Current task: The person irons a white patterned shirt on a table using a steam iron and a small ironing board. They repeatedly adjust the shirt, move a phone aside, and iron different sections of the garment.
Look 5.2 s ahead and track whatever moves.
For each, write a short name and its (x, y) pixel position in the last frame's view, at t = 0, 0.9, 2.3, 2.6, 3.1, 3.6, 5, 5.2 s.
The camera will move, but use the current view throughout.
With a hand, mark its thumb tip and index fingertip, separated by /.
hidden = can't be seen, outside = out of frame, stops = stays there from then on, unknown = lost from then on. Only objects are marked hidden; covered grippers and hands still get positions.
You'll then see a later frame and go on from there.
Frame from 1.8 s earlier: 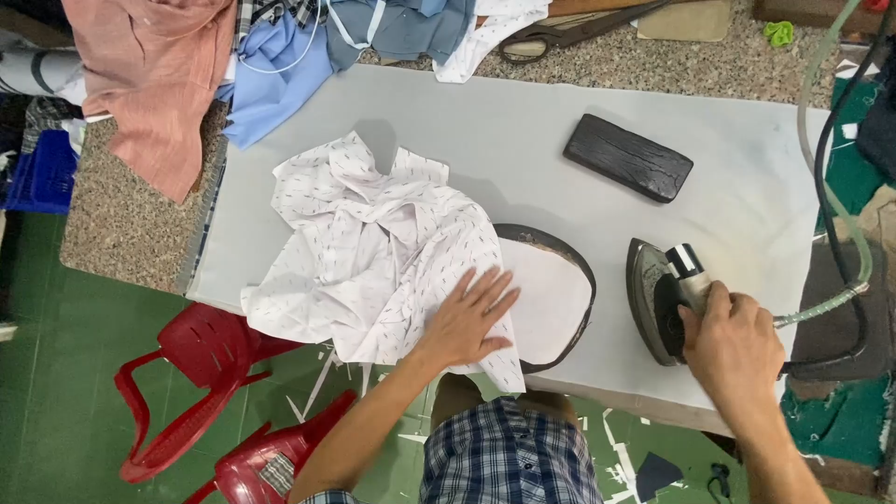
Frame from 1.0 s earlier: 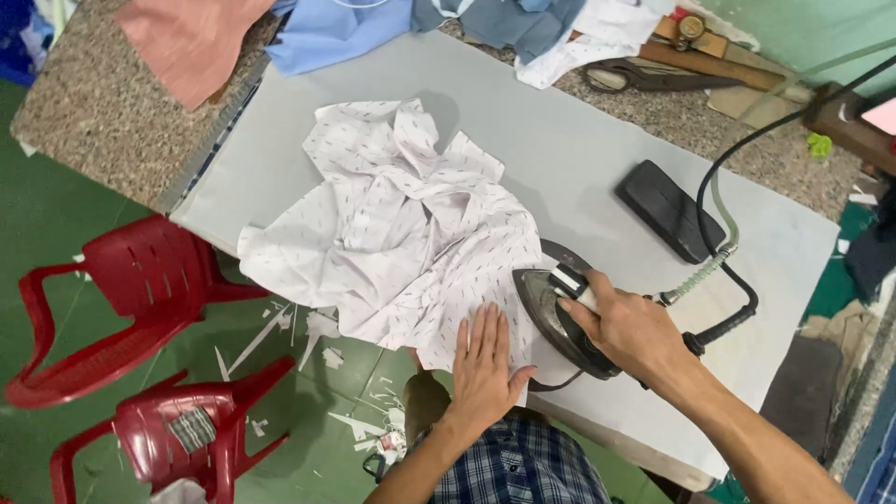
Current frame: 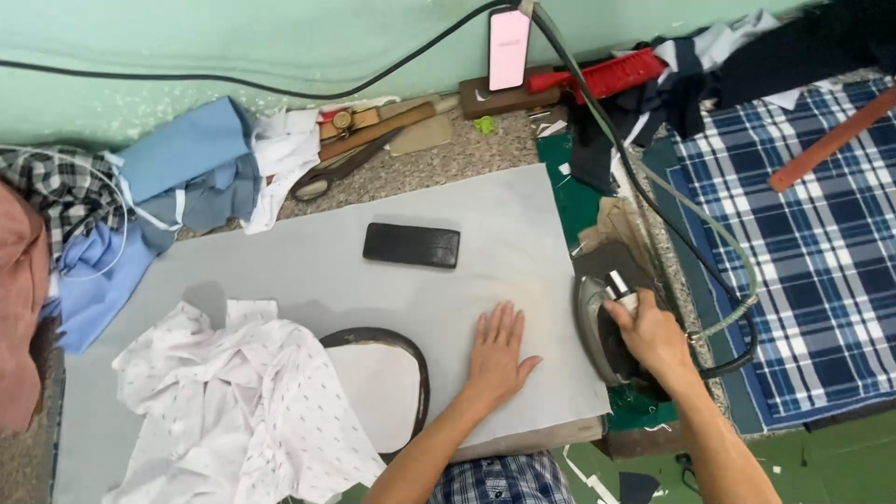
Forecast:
white patterned shirt: (231, 409) (251, 410) (148, 314) (263, 335) (264, 332) (252, 327) stops
steam iron: (619, 332) (599, 340) (599, 340) (599, 340) (599, 340) (599, 340) (493, 380) (310, 424)
left hand: (540, 355)/(521, 312) (246, 339)/(230, 349) outside (219, 492)/(223, 496) (215, 498)/(179, 487) (306, 461)/(268, 427) outside/(246, 482) (274, 491)/(238, 462)
right hand: (610, 302)/(635, 302) (367, 418)/(371, 396) (322, 288)/(287, 267) (426, 348)/(399, 324) (420, 353)/(395, 331) (426, 336)/(417, 316) (507, 351)/(546, 324) (318, 390)/(351, 364)

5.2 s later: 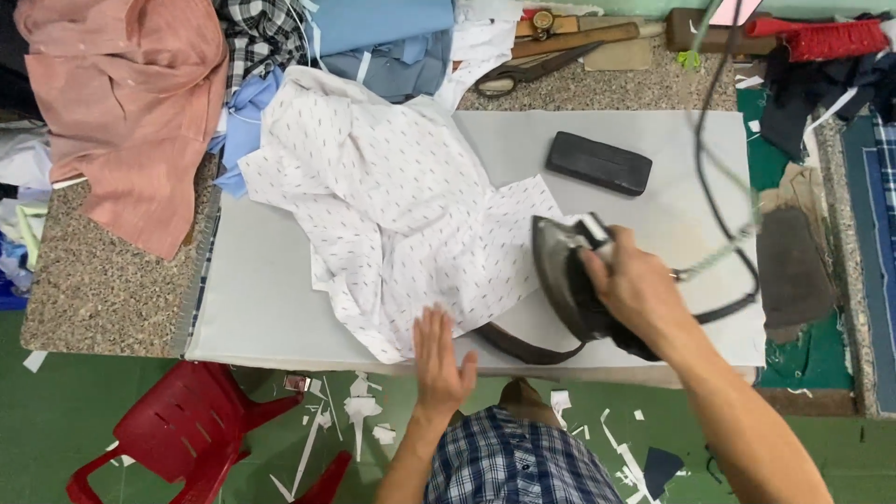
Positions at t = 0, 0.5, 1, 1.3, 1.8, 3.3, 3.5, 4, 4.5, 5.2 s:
steam iron: (582, 280) (517, 277) (517, 283) (518, 278) (599, 322) (540, 268) (518, 265) (521, 255) (549, 252) (720, 239)
left hand: (477, 351)/(447, 315) (512, 332)/(479, 286) (512, 333)/(477, 286) (510, 332)/(477, 286) (509, 336)/(476, 287) (494, 318)/(470, 242) (489, 321)/(468, 243) (490, 322)/(472, 250) (486, 325)/(470, 251) (596, 193)/(616, 157)
right hand: (586, 252)/(606, 239) (507, 250)/(536, 255) (510, 253)/(535, 262) (508, 247)/(531, 257) (585, 309)/(607, 310) (538, 250)/(561, 232) (505, 242)/(530, 246) (511, 236)/(530, 245) (532, 235)/(550, 241) (712, 251)/(742, 220)

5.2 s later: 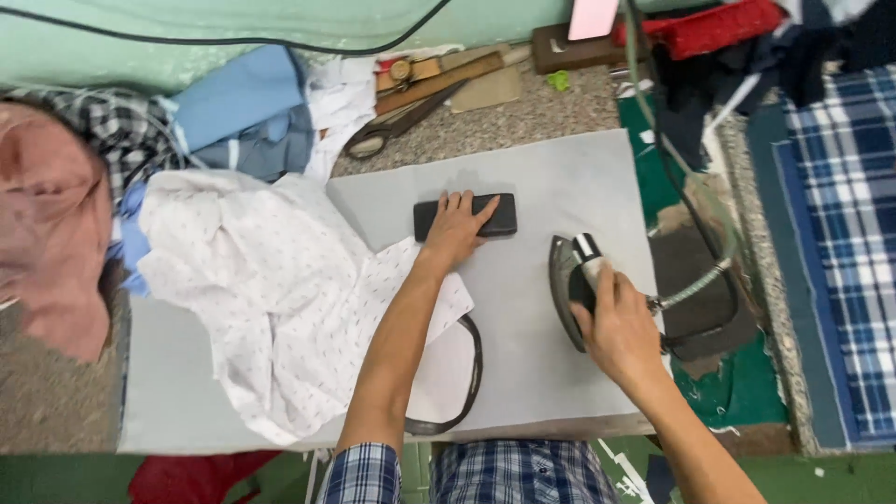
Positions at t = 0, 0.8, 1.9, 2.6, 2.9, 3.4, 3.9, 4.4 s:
steam iron: (585, 291) (593, 335) (565, 385) (342, 369) (361, 358) (426, 354) (607, 391) (552, 301)
black rectangular block: (466, 217) (521, 271) (536, 266) (536, 266) (536, 266) (536, 266) (545, 255) (420, 334)
left hand: (483, 239)/(497, 199) (551, 278)/(535, 243) (317, 472)/(295, 461) (400, 399)/(350, 380) (399, 400)/(353, 378) (399, 400)/(355, 378) (567, 292)/(540, 243) (439, 356)/(413, 325)
right hand: (574, 307)/(606, 268) (594, 323)/(615, 295) (561, 366)/(597, 334) (328, 355)/(356, 347) (350, 341)/(380, 336) (411, 339)/(437, 334) (594, 372)/(620, 358) (538, 281)/(566, 268)

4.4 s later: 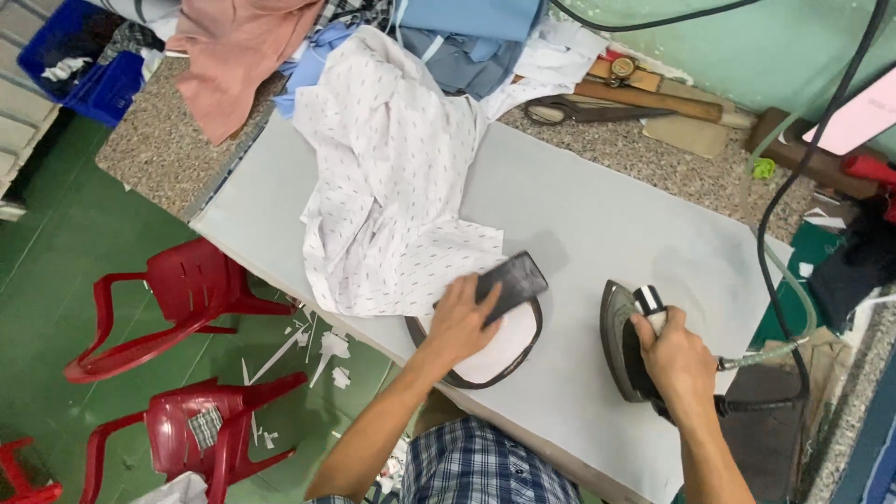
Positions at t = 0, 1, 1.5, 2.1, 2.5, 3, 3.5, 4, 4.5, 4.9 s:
white patterned shirt: (392, 182) (412, 186) (255, 436) outside outside outside (292, 253) (429, 330) (601, 431) (369, 207)
steam iron: (638, 342) (652, 290) stops
black rectangular block: (494, 294) (614, 388) stops
oval white and black pressing pad: (479, 333) (479, 333) (479, 333) (479, 333) (479, 333) (479, 333) (449, 353) outside outside outside
left hand: (504, 321)/(498, 282) (324, 288)/(331, 278) outside outside outside outside (176, 259)/(151, 208) (428, 381)/(449, 332) (632, 467)/(662, 399) (143, 84)/outside
right hand: (637, 317)/(665, 323) (399, 340)/(415, 299) outside outside (172, 417)/(172, 412) (428, 236)/(436, 227) (468, 330)/(510, 318) outside outside (563, 374)/(597, 371)

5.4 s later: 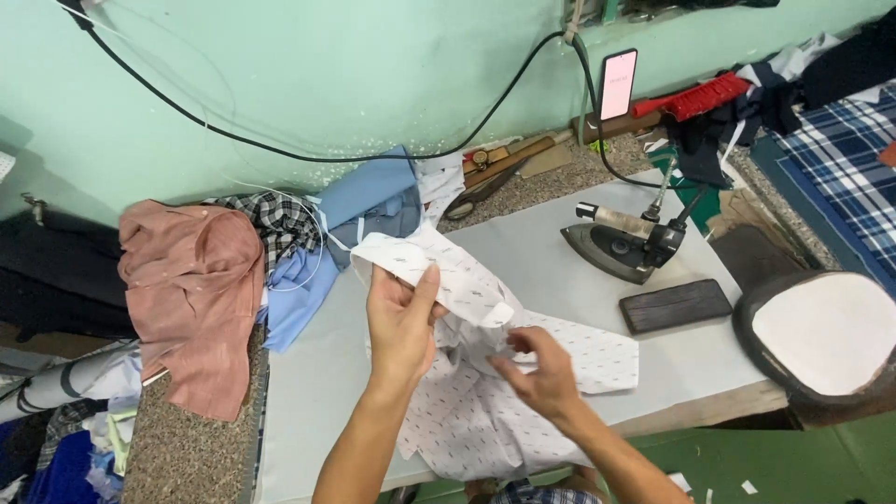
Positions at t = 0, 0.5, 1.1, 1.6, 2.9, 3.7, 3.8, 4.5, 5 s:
white patterned shirt: (483, 371) (477, 385) (416, 136) (450, 271) (450, 291) stops
left hand: (433, 270)/(403, 241) (366, 359)/(345, 327) (189, 170)/(165, 144) (313, 379)/(305, 372) (523, 371)/(490, 353) (491, 325)/(467, 305) (494, 322)/(473, 302) (502, 311)/(483, 292) (624, 292)/(630, 267)

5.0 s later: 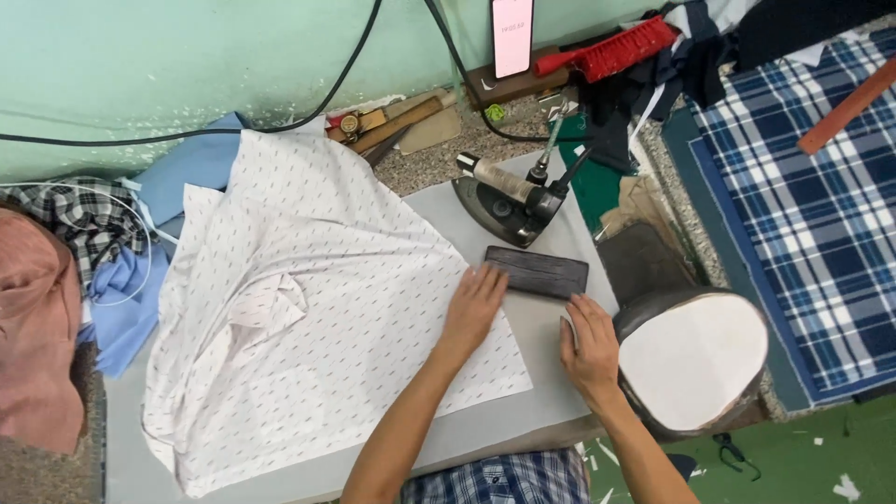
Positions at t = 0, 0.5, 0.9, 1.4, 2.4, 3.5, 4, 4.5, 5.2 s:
steam iron: (507, 203) (507, 203) (492, 226) (321, 435) (209, 491) (403, 424) (260, 482) outside (278, 475)
black rectangular block: (536, 273) (521, 326) (508, 366) stops
left hand: (498, 301)/(505, 274) (543, 346)/(537, 310) (456, 403)/(437, 367) (241, 476)/(216, 457) (170, 502)/(175, 477) (189, 486)/(168, 482) (190, 487)/(170, 484) outside/(168, 486) outside/(175, 478)
right hand: (563, 319)/(567, 304) (527, 212)/(524, 188) (466, 207)/(475, 190) (298, 445)/(298, 414) outside/(191, 470) (389, 445)/(405, 414) (233, 497)/(257, 465) outside/(209, 492) (257, 501)/(268, 467)

